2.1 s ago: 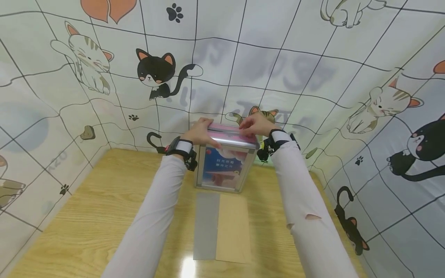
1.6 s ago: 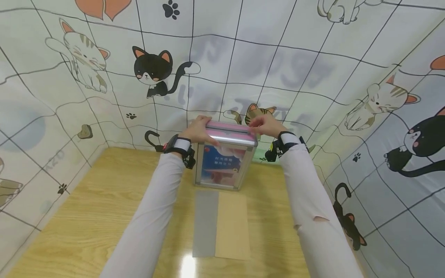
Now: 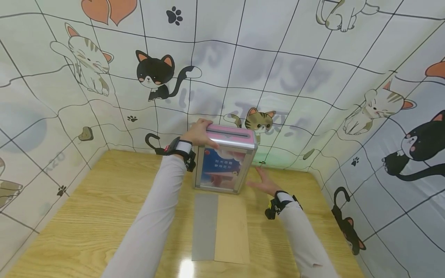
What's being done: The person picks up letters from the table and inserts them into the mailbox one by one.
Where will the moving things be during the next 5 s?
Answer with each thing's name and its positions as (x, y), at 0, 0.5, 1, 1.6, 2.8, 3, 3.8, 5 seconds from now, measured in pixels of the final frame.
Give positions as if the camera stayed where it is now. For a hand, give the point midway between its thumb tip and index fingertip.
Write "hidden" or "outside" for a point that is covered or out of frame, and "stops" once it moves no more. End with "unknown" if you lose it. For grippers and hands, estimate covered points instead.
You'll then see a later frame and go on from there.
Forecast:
tan paper envelope: (232, 228) (232, 228) (232, 228) (236, 225) (244, 221) (248, 217) (268, 188) (295, 129)
right hand: (254, 174) (246, 190) (240, 202) (241, 204) (256, 198) (262, 194) (288, 171) (322, 127)

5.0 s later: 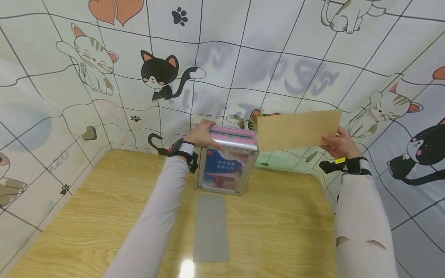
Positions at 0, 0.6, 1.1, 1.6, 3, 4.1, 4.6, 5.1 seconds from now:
tan paper envelope: (298, 130) (307, 105) (287, 93) (268, 103) (235, 126) hidden hidden hidden
right hand: (326, 129) (336, 103) (318, 87) (295, 95) (247, 118) (242, 120) (242, 130) (242, 138)

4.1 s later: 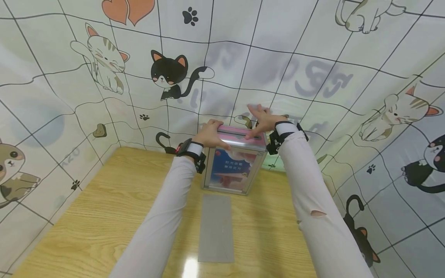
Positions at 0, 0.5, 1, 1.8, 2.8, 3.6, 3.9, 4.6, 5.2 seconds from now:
left hand: (230, 135) (230, 135) (230, 134) (227, 131) (203, 167) (211, 198) (216, 207) (225, 211) (223, 214)
right hand: (250, 121) (250, 131) (250, 139) stops

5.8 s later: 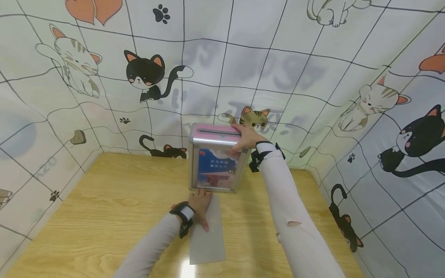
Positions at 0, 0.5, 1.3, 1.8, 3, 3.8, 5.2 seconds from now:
gray paper envelope: (207, 229) (205, 229) (203, 202) (202, 162) (198, 101) (200, 102) (219, 120)
left hand: (213, 211) (209, 200) (194, 172) (177, 142) (169, 84) (180, 79) (228, 99)

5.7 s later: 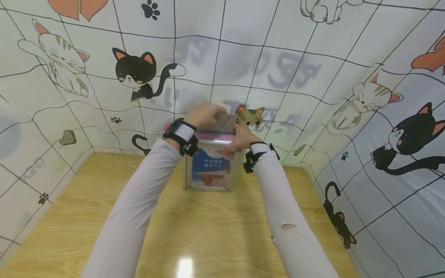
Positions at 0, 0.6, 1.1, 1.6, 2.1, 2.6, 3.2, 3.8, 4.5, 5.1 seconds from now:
gray paper envelope: (219, 125) (214, 124) (215, 111) (220, 123) (219, 123) (219, 123) (219, 123) (219, 115) (227, 100) (223, 110)
left hand: (223, 117) (208, 123) (207, 96) (210, 125) (210, 124) (205, 125) (203, 132) stops
right hand: (228, 139) (229, 137) (229, 139) (229, 139) (228, 139) (227, 131) (231, 128) (234, 113) (246, 94) (240, 104)

